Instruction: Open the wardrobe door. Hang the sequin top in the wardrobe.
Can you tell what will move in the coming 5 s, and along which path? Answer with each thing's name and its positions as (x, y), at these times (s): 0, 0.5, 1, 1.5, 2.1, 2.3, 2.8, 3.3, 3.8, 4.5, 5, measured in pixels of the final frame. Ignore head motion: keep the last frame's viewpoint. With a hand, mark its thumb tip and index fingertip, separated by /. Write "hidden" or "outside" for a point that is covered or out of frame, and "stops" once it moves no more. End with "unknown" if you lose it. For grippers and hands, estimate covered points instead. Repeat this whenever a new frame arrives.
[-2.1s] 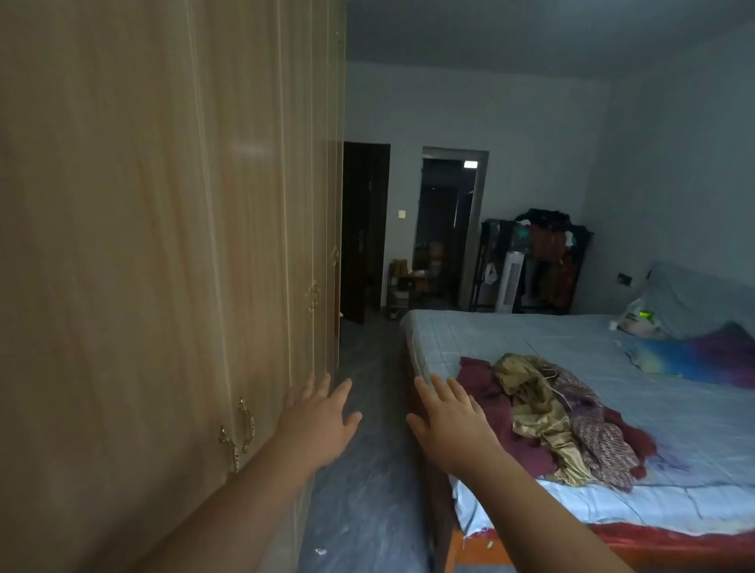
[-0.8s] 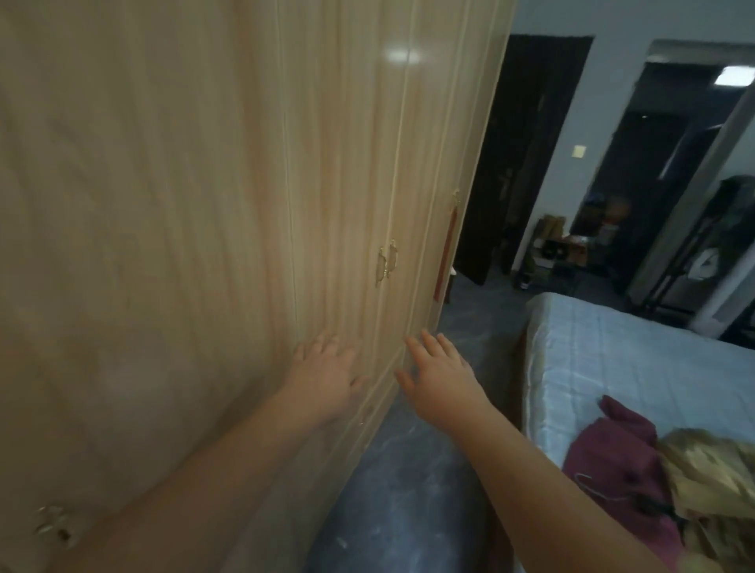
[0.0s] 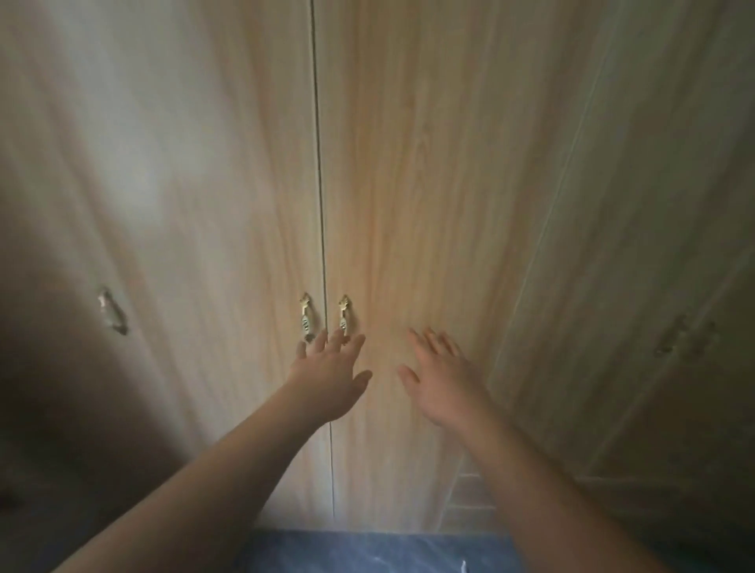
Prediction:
wooden wardrobe door (right-hinged): (431, 248) (431, 248) (447, 251) (469, 288) (619, 329) outside stops
wooden wardrobe door (left-hinged): (212, 248) (212, 248) (212, 248) (212, 248) (212, 248) (212, 248) (212, 248) (188, 259) outside outside outside
left hand: (370, 368)/(361, 329) (279, 367)/(269, 332) (290, 349)/(289, 322) (330, 442)/(328, 404) (480, 539)/(479, 483) (423, 501)/(422, 452) (305, 341)/(299, 320) (302, 341)/(296, 326) (81, 494)/(87, 460) outside unknown
right hand: (399, 361)/(412, 325) (319, 352)/(332, 318) (327, 331)/(341, 316) (381, 455)/(392, 415) outside/(589, 540) (482, 524)/(498, 470) (349, 372)/(361, 341) (344, 400)/(355, 363) (218, 556)/(235, 485) outside unknown

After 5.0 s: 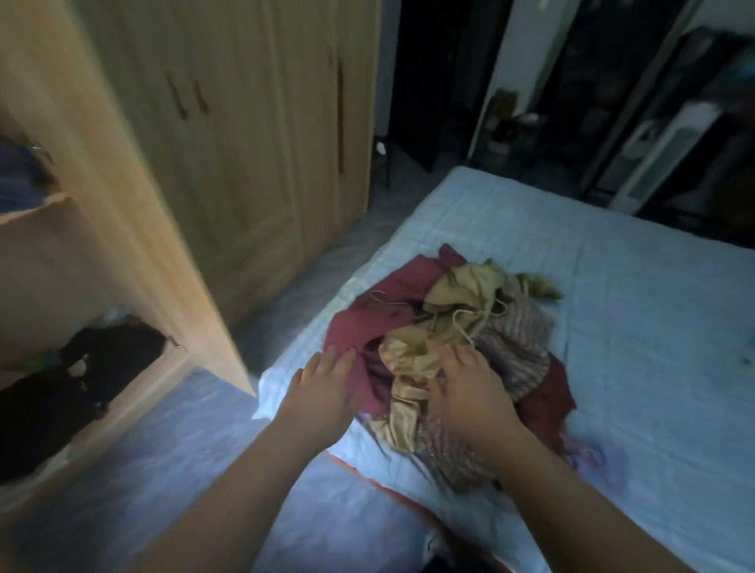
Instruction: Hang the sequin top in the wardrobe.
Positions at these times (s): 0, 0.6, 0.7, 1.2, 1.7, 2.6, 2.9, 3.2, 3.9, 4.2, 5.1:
purple-trimmed sequin top on a hanger: (507, 366) (507, 366) (507, 366) (490, 378) (504, 357) (575, 209) (510, 209) (372, 255) (146, 318) (30, 350) outside
left hand: (357, 386)/(351, 343) (489, 359)/(475, 346) (479, 364)/(467, 354) (470, 380)/(450, 369) (479, 356)/(476, 348) (492, 96)/(497, 82) (366, 25)/outside (165, 2)/(165, 22) outside outside outside
right hand: (434, 381)/(440, 346) (539, 362)/(538, 339) (530, 363)/(524, 343) (492, 350)/(474, 337) (519, 329)/(512, 325) (664, 66)/(649, 51) outside outside outside (48, 40)/(35, 50) outside

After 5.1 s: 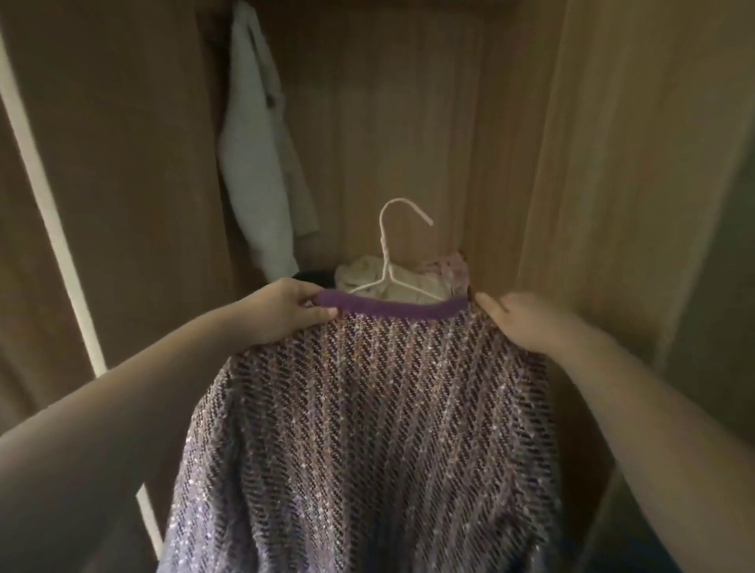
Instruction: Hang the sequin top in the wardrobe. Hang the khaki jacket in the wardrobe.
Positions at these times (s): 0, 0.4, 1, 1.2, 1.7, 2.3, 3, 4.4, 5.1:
purple-trimmed sequin top on a hanger: (377, 431) (358, 334) (435, 290) (466, 300) (509, 249) (455, 167) (459, 119) (458, 152) hidden
left hand: (339, 309)/(343, 308) (338, 253)/(347, 253) (411, 243)/(433, 223) (448, 240)/(467, 222) (455, 187)/(459, 173) (436, 114)/(431, 112) (444, 69)/(442, 58) (507, 173)/(516, 144) outside
right hand: (471, 294)/(485, 319) (361, 240)/(356, 256) (431, 218)/(439, 222) (470, 211)/(479, 211) (547, 172)/(536, 155) (473, 112)/(482, 112) (487, 71)/(487, 69) (528, 193)/(544, 166) outside

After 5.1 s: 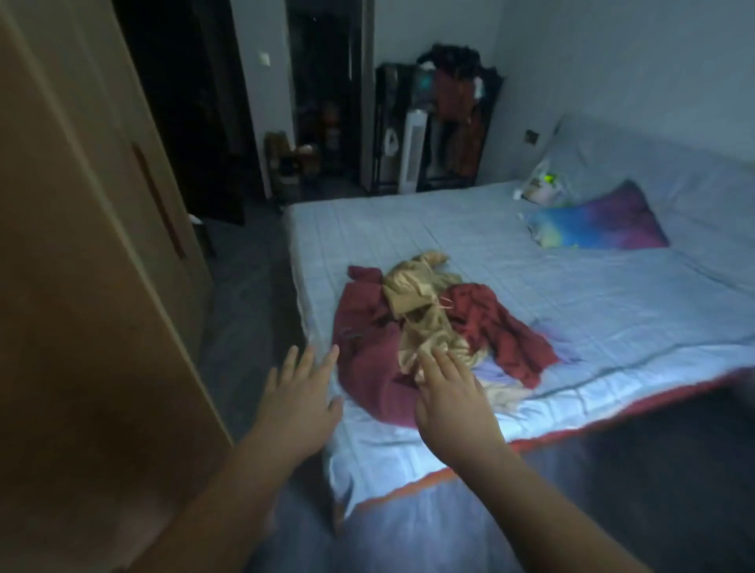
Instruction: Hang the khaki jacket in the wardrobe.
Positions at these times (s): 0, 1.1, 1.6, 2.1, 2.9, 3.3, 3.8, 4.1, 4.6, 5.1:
khaki jacket on a pink hanger: (422, 313) (422, 313) (422, 304) (414, 301) (452, 303) (504, 294) (611, 187) (660, 100) outside outside
left hand: (343, 392)/(334, 340) (445, 304)/(435, 298) (436, 321)/(426, 321) (428, 319)/(422, 320) (449, 277)/(443, 272) (510, 245)/(511, 253) (681, 31)/(664, 50) outside outside outside
right hand: (421, 398)/(423, 349) (475, 302)/(472, 299) (447, 313)/(442, 311) (438, 307)/(428, 298) (458, 244)/(457, 246) (538, 203)/(538, 203) (719, 18)/(708, 14) outside outside outside

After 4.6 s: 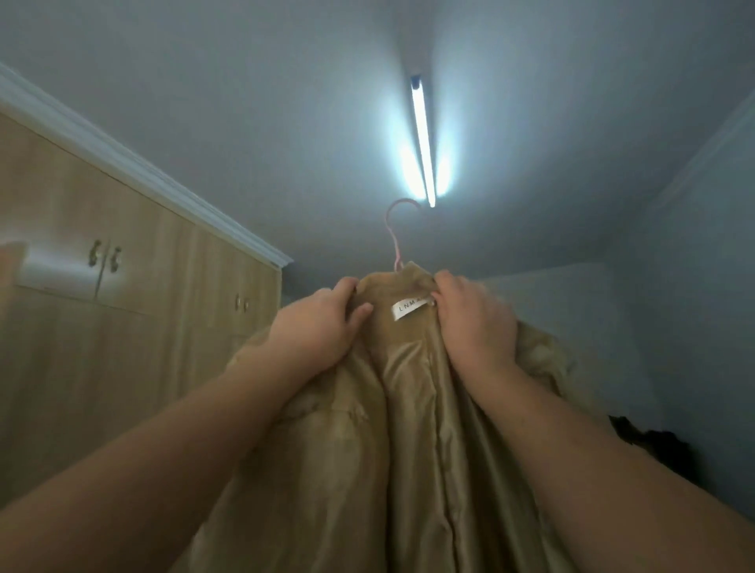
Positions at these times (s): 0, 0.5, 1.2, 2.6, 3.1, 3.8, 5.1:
khaki jacket on a pink hanger: (395, 437) (373, 467) outside outside outside outside outside
left hand: (372, 306)/(360, 294) (318, 331)/(296, 326) outside outside outside outside outside
right hand: (435, 294)/(443, 296) (434, 339)/(448, 345) (95, 476)/(99, 473) outside outside outside outside

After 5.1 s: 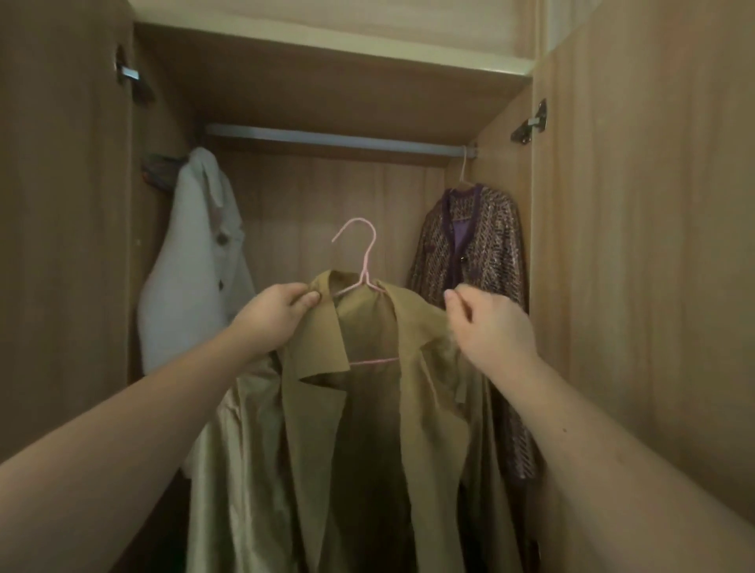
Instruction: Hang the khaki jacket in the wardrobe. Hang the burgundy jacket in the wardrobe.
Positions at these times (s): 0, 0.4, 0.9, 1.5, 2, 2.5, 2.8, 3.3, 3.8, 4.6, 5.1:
khaki jacket on a pink hanger: (354, 437) (375, 424) (406, 408) (401, 295) (418, 253) (436, 244) (427, 259) (408, 300) hidden hidden hidden
left hand: (316, 292)/(316, 306) (352, 286)/(346, 309) (380, 297)/(370, 307) (386, 225)/(372, 233) (410, 212)/(409, 187) (427, 203)/(424, 184) (418, 214)/(417, 197) (483, 352)/(491, 320) outside unknown
right hand: (445, 293)/(454, 315) (422, 316)/(417, 282) (450, 312)/(452, 303) (425, 233)/(435, 235) (444, 188)/(450, 188) (450, 184)/(454, 181) (445, 214)/(448, 191) (524, 376)/(536, 343) unknown

